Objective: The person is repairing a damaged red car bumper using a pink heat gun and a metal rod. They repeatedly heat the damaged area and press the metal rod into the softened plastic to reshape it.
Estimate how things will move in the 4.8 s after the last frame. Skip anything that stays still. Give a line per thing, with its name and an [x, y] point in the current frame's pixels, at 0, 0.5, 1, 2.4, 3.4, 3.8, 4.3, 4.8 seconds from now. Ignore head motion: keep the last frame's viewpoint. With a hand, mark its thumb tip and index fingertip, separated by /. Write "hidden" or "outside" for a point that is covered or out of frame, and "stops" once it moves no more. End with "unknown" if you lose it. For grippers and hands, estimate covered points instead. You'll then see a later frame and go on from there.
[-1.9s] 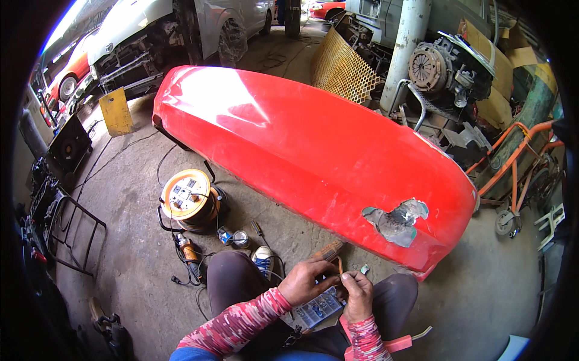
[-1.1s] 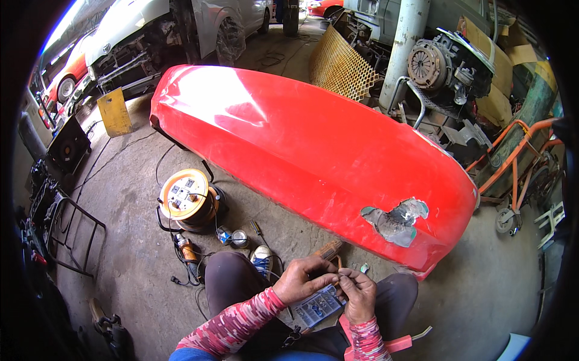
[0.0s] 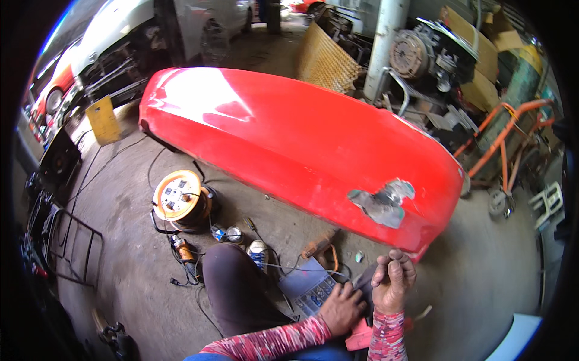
pink hot stapler gun: [364, 335] [342, 308] [293, 295] [316, 324] [314, 323] [293, 305] [296, 297] [297, 291]
small metal staple: [404, 273] [456, 298] [408, 271] [392, 273] [389, 275] [382, 271] [377, 271] [375, 260]
left hand: [352, 319]/[360, 306] [328, 319]/[322, 309] [298, 307]/[296, 293] [307, 327]/[306, 318] [308, 330]/[309, 316] [293, 331]/[299, 305] [292, 327]/[300, 316] [297, 320]/[302, 308]
right hand: [396, 262]/[394, 252] [459, 298]/[465, 284] [414, 271]/[408, 268] [395, 272]/[391, 274] [396, 271]/[385, 271] [389, 271]/[379, 266] [384, 269]/[377, 267] [383, 258]/[374, 255]

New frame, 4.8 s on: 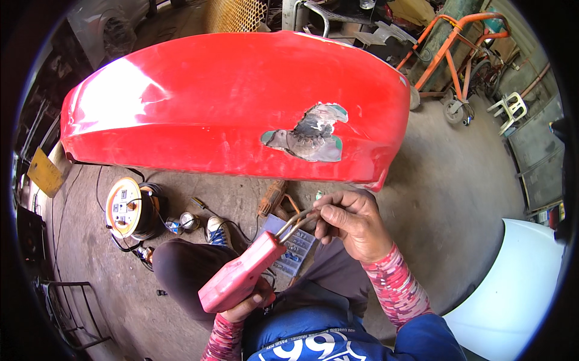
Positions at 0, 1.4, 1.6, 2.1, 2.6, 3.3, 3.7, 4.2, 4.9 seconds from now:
pink hot stapler gun: [242, 273] [252, 284] [262, 289] [315, 295] [342, 296] [335, 293] stops
small metal staple: [318, 210] [319, 208] [324, 203] [359, 193] [299, 228] [286, 235] [285, 240] [284, 243] [290, 236]
left hand: [262, 301]/[264, 284] [269, 298]/[262, 280] [273, 291]/[268, 280] [298, 294]/[301, 280] [323, 294]/[335, 278] [287, 241]/[289, 246] [286, 245]/[290, 253] [285, 245]/[288, 255] [287, 247]/[285, 245]
right hand: [328, 206]/[315, 205] [330, 202]/[318, 201] [332, 199]/[321, 198] [364, 192]/[357, 190] [302, 224]/[299, 223] [294, 237]/[292, 236] [292, 241]/[292, 240] [291, 244]/[292, 244] [297, 235]/[295, 238]

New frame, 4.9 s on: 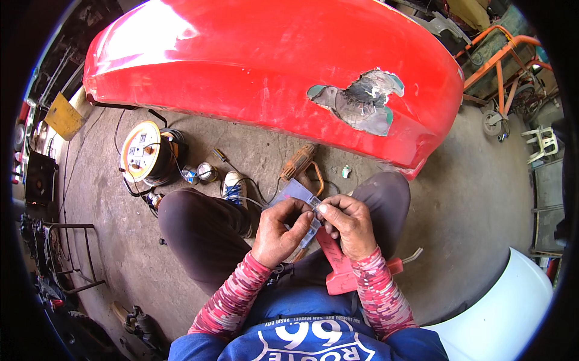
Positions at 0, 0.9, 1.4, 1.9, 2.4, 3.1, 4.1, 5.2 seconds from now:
pink hot stapler gun: [348, 276] [348, 276] [355, 278] [284, 236] [272, 213] [258, 229] [273, 274] [273, 272]
small metal staple: [315, 206] [320, 205] [364, 198] [404, 226] [314, 247] [378, 227] [405, 222] [406, 235]
left hand: [310, 217]/[308, 215] [316, 222]/[313, 207] [337, 262]/[351, 246] [307, 251]/[303, 226] [307, 244]/[306, 230] [282, 268]/[280, 234] [288, 278]/[282, 266] [291, 280]/[287, 265]
right hand: [323, 206]/[320, 210] [329, 202]/[325, 208] [376, 193]/[370, 195] [415, 220]/[408, 217] [317, 243]/[318, 241] [372, 235]/[366, 220] [409, 233]/[400, 214] [410, 248]/[400, 228]

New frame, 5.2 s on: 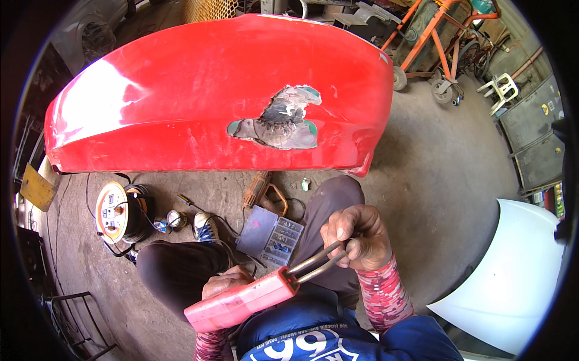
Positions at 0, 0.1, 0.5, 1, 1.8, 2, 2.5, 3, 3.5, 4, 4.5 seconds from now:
pink hot stapler gun: [242, 301] [242, 301] [242, 301] [239, 299] [258, 288] [258, 283] [264, 247] [275, 245] [278, 256] [215, 265] [220, 254]
small metal staple: [348, 241] [349, 241] [349, 241] [344, 242] [321, 203] [307, 191] [283, 156] [278, 152] [294, 154] hidden hidden
left hand: [264, 303]/[257, 291] [264, 302]/[256, 291] [262, 302]/[253, 291] [257, 303]/[252, 290] [272, 291]/[259, 276] [270, 288]/[259, 272] [276, 256]/[257, 239] [278, 252]/[266, 235] [269, 257]/[264, 244] [201, 267]/[195, 253] [205, 260]/[205, 250]
right hand: [355, 252]/[342, 235] [356, 253]/[342, 236] [356, 253]/[340, 237] [350, 253]/[333, 238] [334, 197]/[316, 196] [317, 185]/[301, 185] [294, 159]/[280, 152] [289, 161]/[274, 150] [302, 142]/[292, 161] [282, 191]/[276, 201] [274, 226]/[276, 229]

